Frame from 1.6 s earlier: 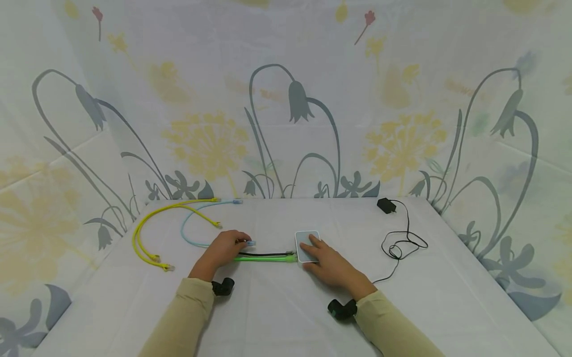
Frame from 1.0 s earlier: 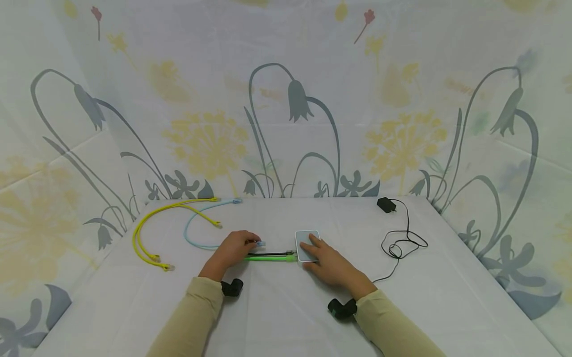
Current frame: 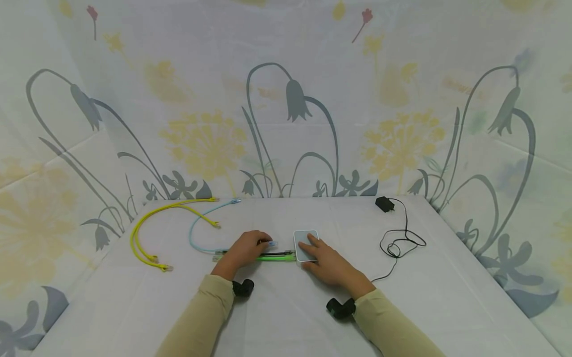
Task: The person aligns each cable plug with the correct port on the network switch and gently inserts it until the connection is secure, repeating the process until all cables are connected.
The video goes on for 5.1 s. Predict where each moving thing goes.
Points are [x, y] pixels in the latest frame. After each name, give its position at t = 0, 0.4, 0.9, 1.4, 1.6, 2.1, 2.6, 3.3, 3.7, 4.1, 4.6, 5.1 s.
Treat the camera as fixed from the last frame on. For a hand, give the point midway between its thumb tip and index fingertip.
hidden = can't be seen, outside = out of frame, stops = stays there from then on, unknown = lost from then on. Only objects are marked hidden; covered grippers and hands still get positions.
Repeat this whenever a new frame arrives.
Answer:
light blue network cable: [189, 237] [193, 239] [196, 240] [198, 241] [199, 242] [201, 243] [202, 244] stops
left hand: [273, 242] [277, 243] [283, 244] [288, 245] stops

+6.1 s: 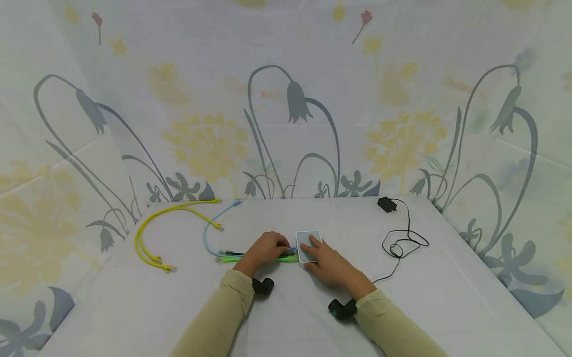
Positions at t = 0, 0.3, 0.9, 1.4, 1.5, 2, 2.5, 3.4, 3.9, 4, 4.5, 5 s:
left hand: [291, 248] [292, 248] [290, 249] [278, 251] [275, 251] [261, 253] [247, 248] [221, 243] [208, 240] [205, 240] [185, 240] [170, 245]

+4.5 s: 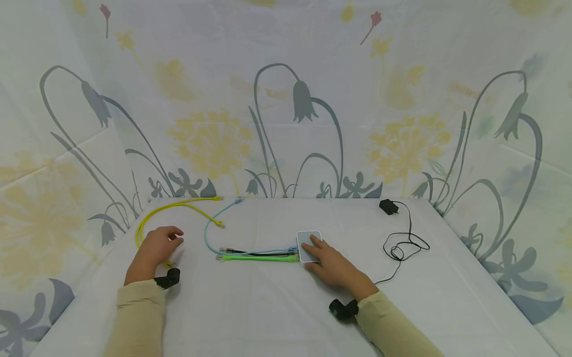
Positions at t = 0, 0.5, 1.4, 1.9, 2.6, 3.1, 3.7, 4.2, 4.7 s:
yellow network cable: [159, 210] [159, 210] [159, 211] [157, 212] [156, 217] [156, 220] [159, 224] [162, 226] [165, 225]
left hand: [187, 237] [171, 241] [161, 250] [169, 249] [191, 243] [202, 234] [213, 233] [219, 238] [224, 238]

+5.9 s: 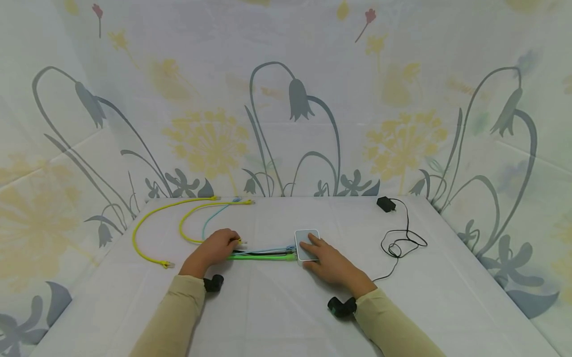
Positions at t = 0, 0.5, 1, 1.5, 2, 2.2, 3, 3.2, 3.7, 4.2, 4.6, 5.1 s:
yellow network cable: [181, 223] [188, 223] [191, 223] [193, 224] [196, 226] [198, 227] [202, 229] [203, 230] [206, 231] [208, 232] stops
left hand: [242, 241] [250, 242] [258, 243] [265, 243] [271, 244] [273, 244] [280, 244] [282, 244] [286, 243] [289, 243] stops

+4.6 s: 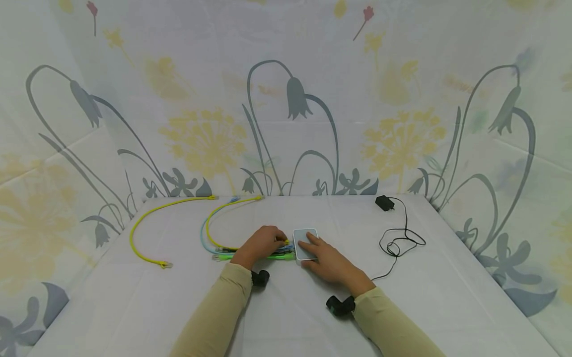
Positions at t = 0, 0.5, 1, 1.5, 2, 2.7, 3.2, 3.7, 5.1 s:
left hand: [289, 241] [289, 241] [290, 241] [290, 241] [291, 241] [291, 240] [291, 241] [285, 242] [253, 248]

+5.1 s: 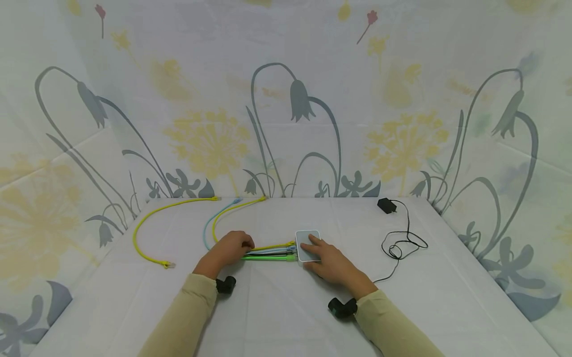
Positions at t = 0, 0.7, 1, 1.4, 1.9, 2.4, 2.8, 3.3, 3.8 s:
left hand: [255, 249] [246, 244] [239, 242] [224, 240] [206, 242] [188, 245] [175, 252] [167, 256] [169, 259]

